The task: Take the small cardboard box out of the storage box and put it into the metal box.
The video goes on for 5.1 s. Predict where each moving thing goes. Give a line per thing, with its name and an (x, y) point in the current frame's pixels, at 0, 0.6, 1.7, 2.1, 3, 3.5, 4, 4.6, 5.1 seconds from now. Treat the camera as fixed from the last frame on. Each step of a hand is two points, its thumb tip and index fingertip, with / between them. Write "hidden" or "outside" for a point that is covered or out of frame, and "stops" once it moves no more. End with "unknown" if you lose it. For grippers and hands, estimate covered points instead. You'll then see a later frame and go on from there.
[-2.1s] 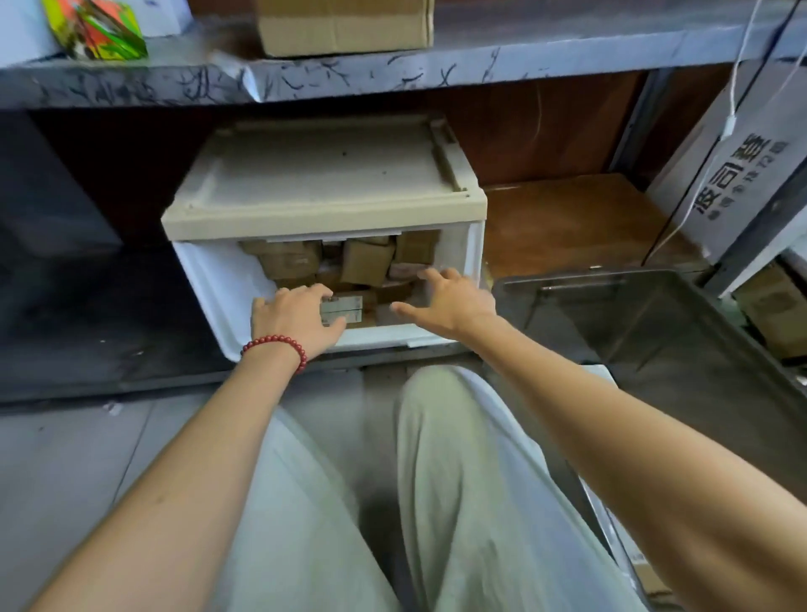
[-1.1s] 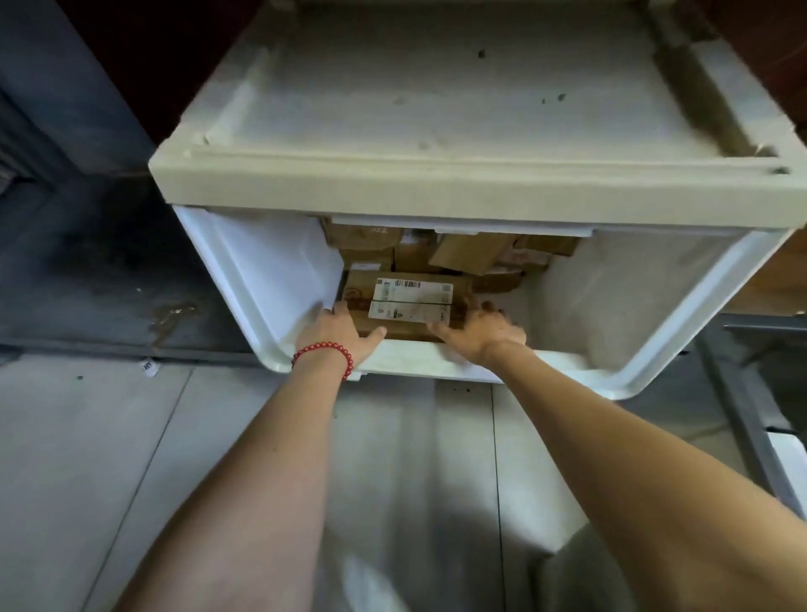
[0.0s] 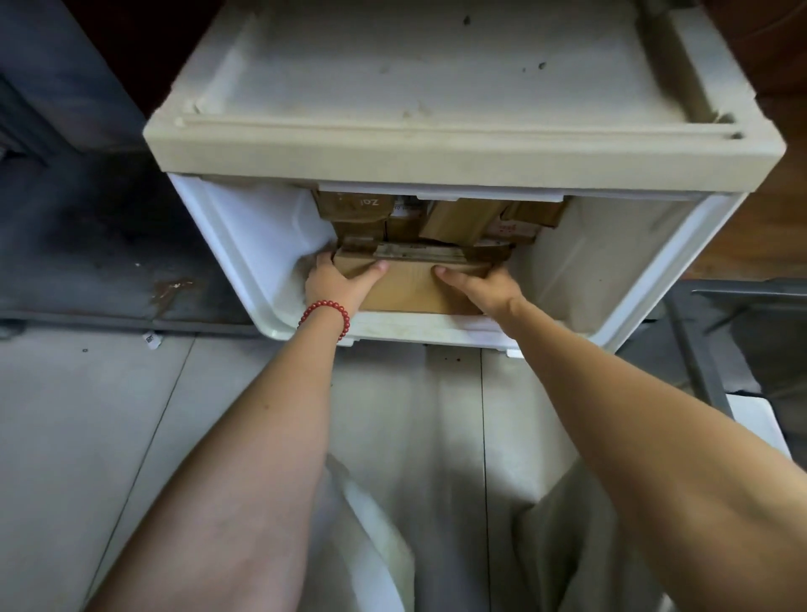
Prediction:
flat cardboard box with white label and red tape: (410, 280) (379, 333) (339, 365) (366, 386) outside outside outside (761, 549) (741, 545)
left hand: (384, 259)/(331, 249) (351, 350)/(278, 278) (215, 352)/(197, 333) (226, 356)/(215, 310) (659, 334)/(498, 230) outside outside outside/(792, 399) outside/(800, 386)
right hand: (438, 267)/(482, 258) (429, 342)/(489, 293) (445, 361)/(492, 301) (479, 314)/(510, 299) outside/(789, 252) outside outside (806, 502)/outside (779, 534)/outside

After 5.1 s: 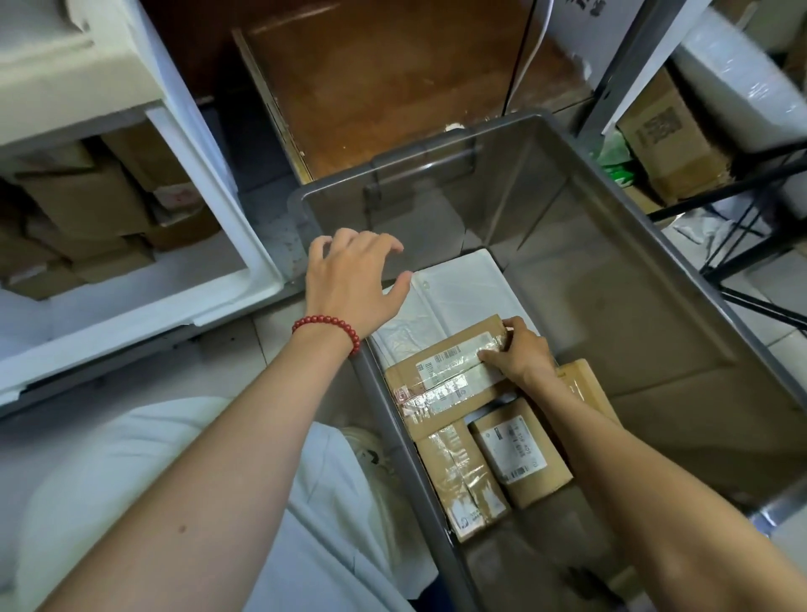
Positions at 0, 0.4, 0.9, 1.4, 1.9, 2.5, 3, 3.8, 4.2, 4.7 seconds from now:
thick taped cardboard box with white label: (88, 202) (88, 202) (88, 202) (88, 202) (88, 202) (80, 192) (65, 220) (29, 285) outside outside
left hand: (408, 263)/(398, 242) (302, 248)/(283, 218) (25, 340)/outside (50, 309)/outside (90, 254)/(13, 182) (20, 215)/outside unknown
right hand: (480, 352)/(502, 324) (416, 272)/(438, 242) (164, 295)/(194, 251) (131, 286)/(133, 224) (105, 240)/(139, 185) (36, 210)/(135, 181) unknown

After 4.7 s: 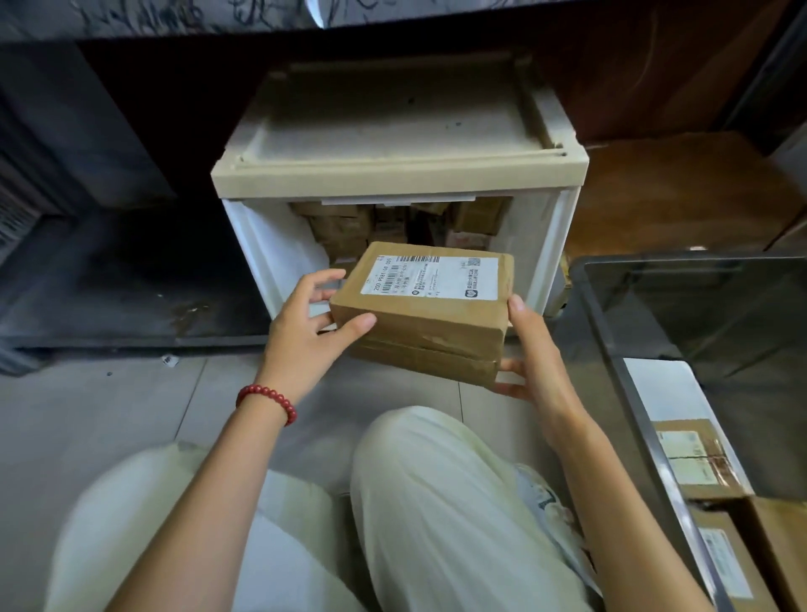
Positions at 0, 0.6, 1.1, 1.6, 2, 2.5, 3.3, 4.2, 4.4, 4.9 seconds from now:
thick taped cardboard box with white label: (425, 309) (397, 314) (429, 325) (437, 326) (446, 314) (516, 276) (728, 314) (638, 350) (625, 344) (607, 355)
left hand: (369, 317)/(344, 270) (342, 294)/(314, 287) (376, 303)/(347, 271) (386, 294)/(363, 269) (393, 288)/(374, 272) (459, 262)/(451, 226) (659, 304)/(645, 272) (632, 310)/(617, 279) (630, 324)/(613, 290) (625, 324)/(604, 294)
right hand: (516, 294)/(501, 290) (476, 309)/(475, 298) (483, 317)/(495, 317) (506, 312)/(500, 323) (486, 337)/(512, 301) (532, 331)/(581, 267) (716, 347)/(792, 342) (614, 389)/(661, 367) (604, 384)/(646, 363) (597, 390)/(626, 375)

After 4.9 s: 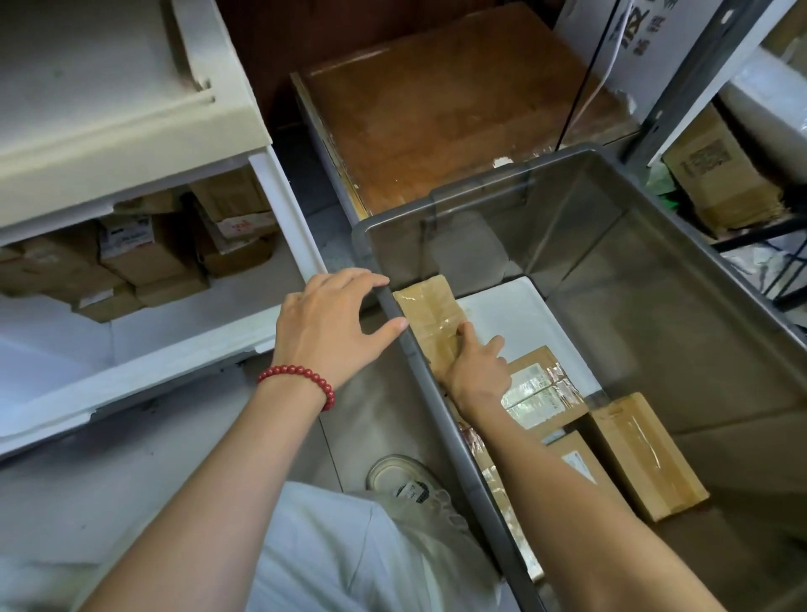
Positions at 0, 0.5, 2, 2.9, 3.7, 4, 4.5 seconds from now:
square cardboard box with QR codes and blue-cornered label: (149, 204) (149, 204) (149, 204) (115, 205) (97, 321) (110, 367) (76, 407)
left hand: (409, 312)/(386, 272) (411, 309)/(387, 269) (134, 291)/(50, 236) (114, 253)/(28, 231) (63, 352)/(55, 348) (35, 360)/(42, 389) outside
right hand: (435, 362)/(461, 332) (436, 372)/(466, 325) (168, 283)/(194, 218) (136, 245)/(185, 209) (165, 294)/(178, 306) (176, 317)/(194, 341) (138, 356)/(174, 344)

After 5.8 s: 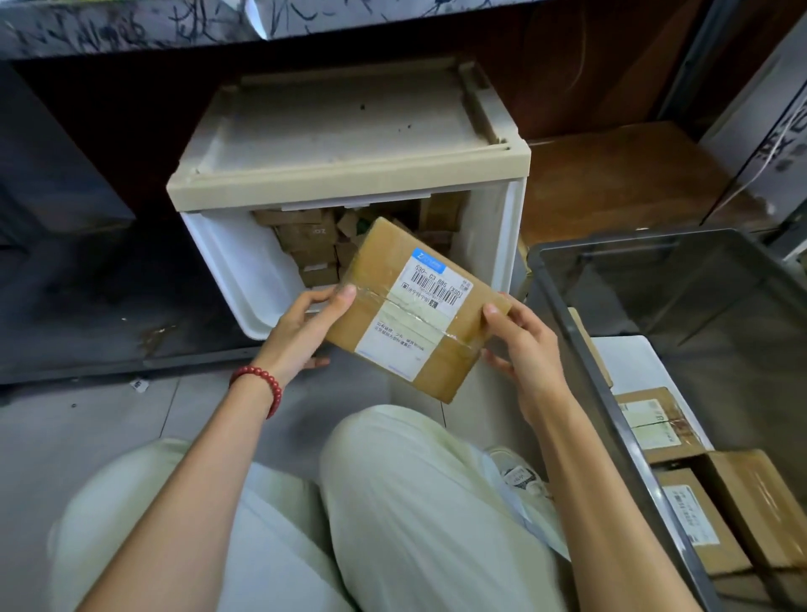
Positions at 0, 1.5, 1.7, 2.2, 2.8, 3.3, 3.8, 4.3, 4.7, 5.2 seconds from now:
square cardboard box with QR codes and blue-cornered label: (416, 309) (733, 309) (708, 327) (655, 333) (640, 334) (614, 331) (609, 337) stops
left hand: (348, 282)/(347, 297) (672, 271)/(640, 249) (669, 292)/(655, 270) (654, 280)/(645, 263) (631, 280)/(623, 263) (584, 286)/(576, 270) (550, 285)/(541, 278) (433, 296)/(418, 269) (378, 270)/(367, 241) (383, 260)/(372, 218)
right hand: (487, 304)/(489, 291) outside/(782, 354) (768, 340)/(779, 371) (692, 358)/(698, 372) (677, 351)/(697, 370) (621, 340)/(681, 329) (591, 351)/(606, 334) (532, 269)/(529, 254) (433, 274)/(447, 256) (443, 268)/(446, 254)

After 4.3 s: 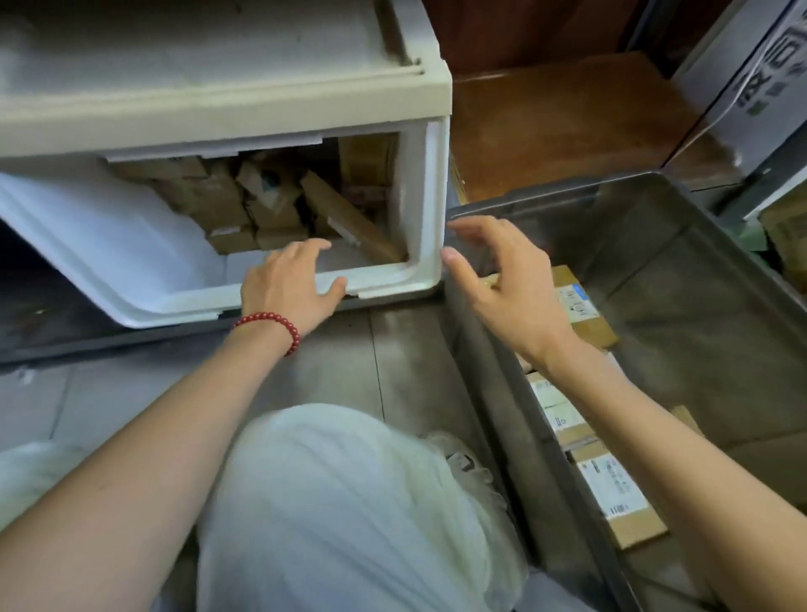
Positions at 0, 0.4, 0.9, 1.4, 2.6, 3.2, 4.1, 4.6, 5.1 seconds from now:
thin cardboard mailer box with small label: (351, 217) (340, 214) (340, 208) (290, 251) (294, 282) (370, 264) (690, 283) (640, 301) (656, 310)
left hand: (342, 275)/(326, 240) (281, 239)/(268, 201) (295, 224)/(278, 171) (220, 252)/(209, 226) (207, 270)/(192, 250) (301, 197)/(270, 184) (637, 247)/(637, 201) (603, 279)/(612, 238) (523, 251)/(518, 225)
right hand: (449, 245)/(450, 223) (353, 243)/(372, 219) (372, 233)/(376, 216) (344, 263)/(352, 226) (353, 302)/(392, 266) (448, 243)/(466, 250) (734, 322)/(767, 328) (671, 314)/(685, 326) (576, 263)/(593, 257)

